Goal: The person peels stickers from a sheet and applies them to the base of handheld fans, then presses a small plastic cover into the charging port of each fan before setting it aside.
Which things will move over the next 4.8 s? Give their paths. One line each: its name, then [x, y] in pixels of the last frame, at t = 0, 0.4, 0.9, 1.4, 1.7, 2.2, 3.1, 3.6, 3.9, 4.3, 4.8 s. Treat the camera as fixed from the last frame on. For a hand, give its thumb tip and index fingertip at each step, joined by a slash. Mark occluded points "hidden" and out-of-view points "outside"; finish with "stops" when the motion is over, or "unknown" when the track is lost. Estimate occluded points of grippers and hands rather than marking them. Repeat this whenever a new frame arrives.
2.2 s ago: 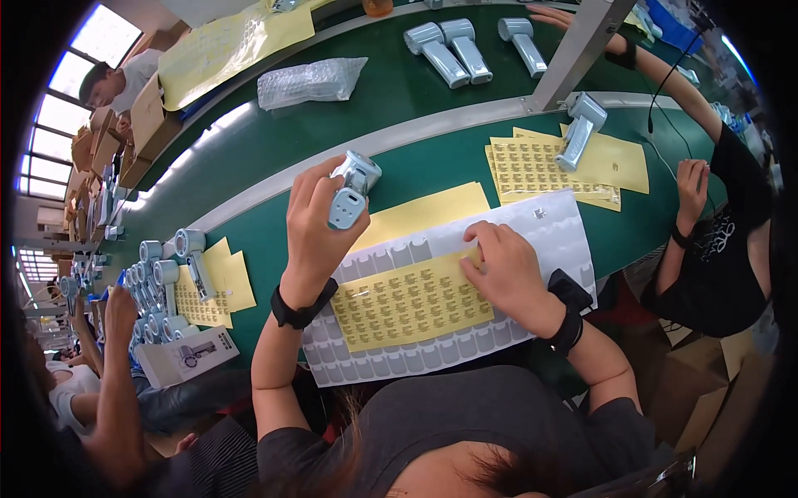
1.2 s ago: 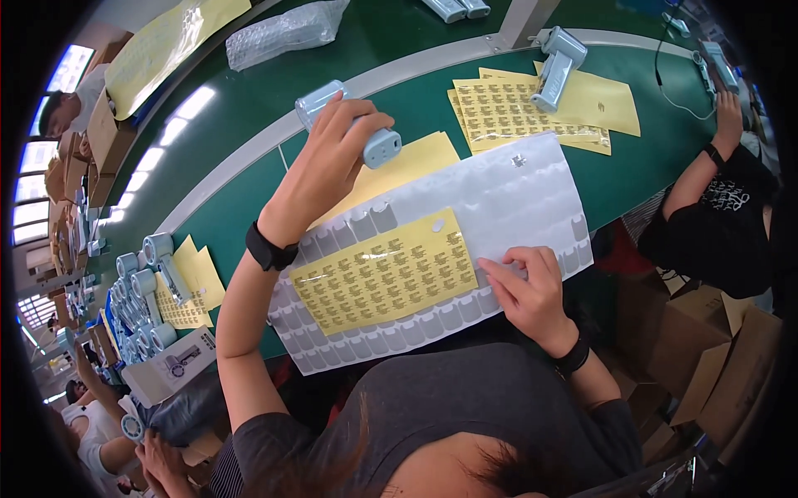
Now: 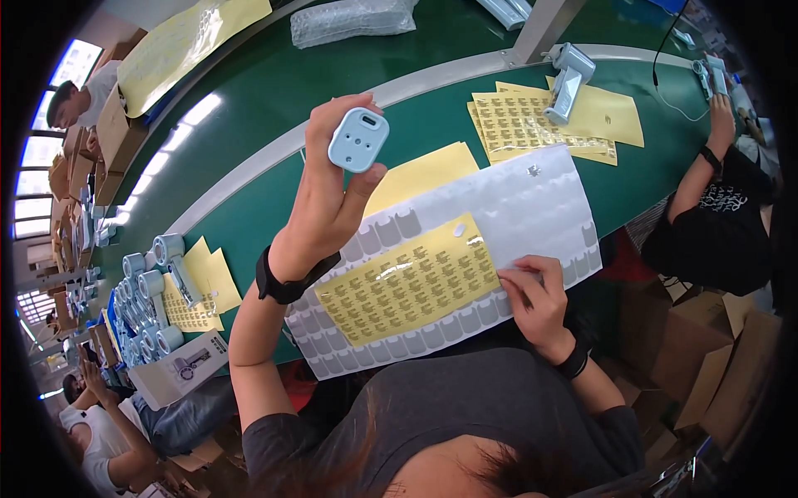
light blue handheld fan: [357, 139] [397, 153] [387, 161] [388, 163] [389, 164] [388, 165] [403, 121] [381, 137] stops
light blue handheld fan: [176, 265] [176, 265] [176, 265] [176, 265] [176, 265] [176, 265] [176, 265] [176, 265] [168, 258] [205, 195] [354, 193]
small gray sticker: hidden [560, 233] [419, 180] [416, 182] [415, 182] [413, 184] hidden hidden hidden hidden hidden
left hand: [383, 168]/[366, 102] [414, 180]/[401, 119] [419, 170]/[400, 135] [418, 168]/[396, 135] [417, 169]/[395, 137] [421, 172]/[396, 139] [449, 201]/[451, 166] [188, 279]/[168, 282] [185, 273]/[166, 282] [175, 194]/[166, 185] [394, 196]/[361, 149]
right hand: [510, 280]/[511, 275] [564, 236]/[570, 227] [433, 172]/[465, 118] [429, 177]/[468, 127] [425, 178]/[468, 128] [421, 182]/[466, 131] [506, 142]/[503, 121] [562, 205]/[564, 199] [591, 238]/[592, 231] [577, 276]/[577, 266] [583, 273]/[589, 271]

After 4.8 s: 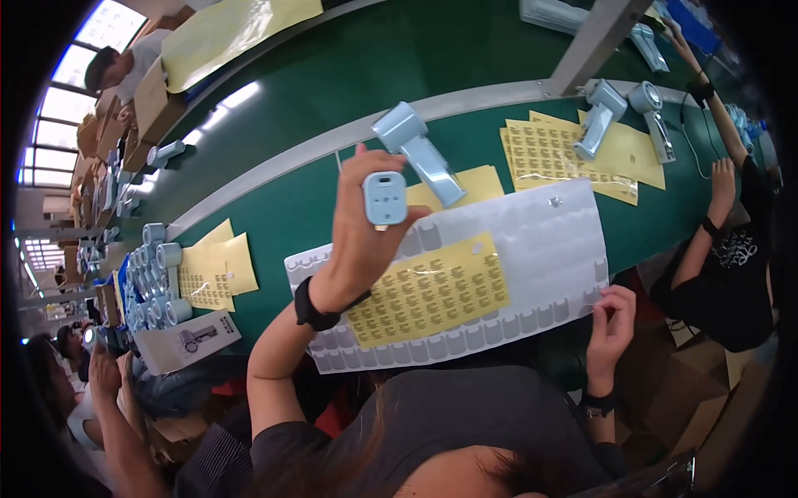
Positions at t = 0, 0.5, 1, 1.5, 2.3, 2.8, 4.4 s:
light blue handheld fan: [384, 198] [413, 223] [414, 223] [416, 222] [347, 181] [341, 162] [341, 162]
light blue handheld fan: [166, 153] [166, 153] [166, 153] [166, 153] [166, 153] [196, 123] [190, 233]
small gray sticker: [594, 296] [448, 249] [452, 247] [452, 245] hidden hidden hidden
left hand: [421, 206]/[397, 158] [474, 313]/[448, 205] unknown
right hand: [590, 304]/[596, 302] [460, 249]/[483, 181] [458, 246]/[492, 181] [457, 245]/[493, 185] [554, 215]/[558, 200] [609, 254]/[614, 241] [385, 180]/[360, 147]

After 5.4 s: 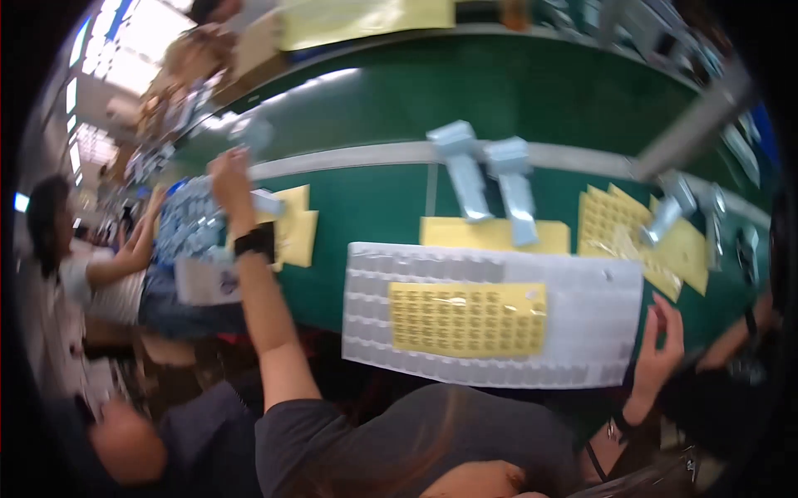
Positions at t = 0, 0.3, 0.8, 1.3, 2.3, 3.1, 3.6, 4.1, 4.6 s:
light blue handheld fan: [249, 139] [279, 162] [265, 161] [265, 167] stops
white fan packaging box: [208, 281] [208, 281] [208, 281] [208, 281] [282, 159] [312, 141] stops
light blue handheld fan: hidden hidden hidden hidden hidden hidden [216, 196] [193, 190] [399, 219]
light blue handheld fan: hidden hidden hidden hidden hidden hidden [222, 184] [194, 173] [416, 160]
left hand: [243, 150]/[236, 152] [294, 165]/[283, 167] [288, 164]/[276, 161] [285, 150]/[274, 152] [308, 177]/[250, 177] [226, 240]/[215, 241] [224, 199]/[203, 200] [203, 198]/[193, 203] [375, 241]/[364, 214]
right hand: [654, 314]/[657, 298] [654, 302]/[661, 290] [643, 270]/[649, 256] unknown

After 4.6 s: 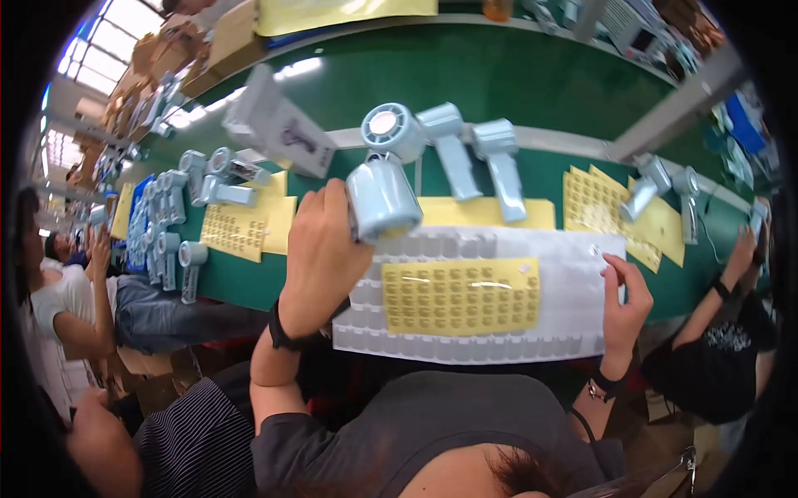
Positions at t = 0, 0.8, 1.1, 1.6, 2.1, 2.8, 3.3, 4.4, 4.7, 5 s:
light blue handheld fan: [374, 202] [430, 190] [477, 223] [473, 229] [504, 229] [496, 229] [502, 220] [501, 213] [503, 222] [498, 228]
light blue handheld fan: [389, 139] [383, 157] stops
small gray sticker: hidden hidden hidden hidden hidden hidden [533, 267] [515, 250] [516, 289] hidden
left hand: [351, 226]/[339, 199] [425, 206]/[406, 188] [454, 252]/[445, 217] [446, 258]/[440, 212] [513, 247]/[505, 198] [499, 251]/[502, 204] [514, 295]/[520, 212] [514, 282]/[526, 221] [513, 296]/[542, 251] [524, 315]/[565, 263]
right hand: [611, 268]/[610, 257] [579, 344]/[581, 335] [578, 345]/[582, 338] [581, 343]/[584, 337] [580, 344]/[584, 337] [578, 346]/[584, 344] [548, 261]/[560, 240] [522, 254]/[564, 224] [535, 281]/[556, 228] [530, 283]/[538, 226]

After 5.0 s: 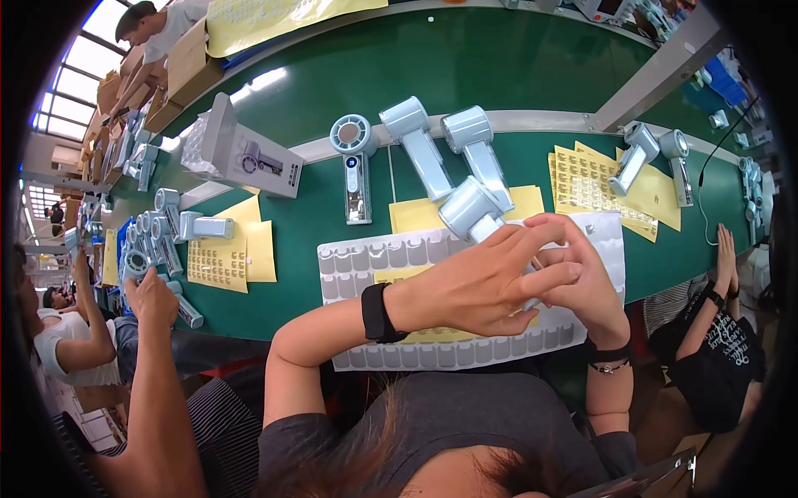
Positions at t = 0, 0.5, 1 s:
light blue handheld fan: [491, 234] [531, 146] [548, 151]
light blue handheld fan: [355, 166] [354, 159] [322, 189]
left hand: [527, 313]/[565, 257] [358, 202]/[334, 194] [326, 174]/[290, 150]
right hand: [530, 280]/[532, 217] [544, 188]/[547, 162] [580, 325]/[582, 316]

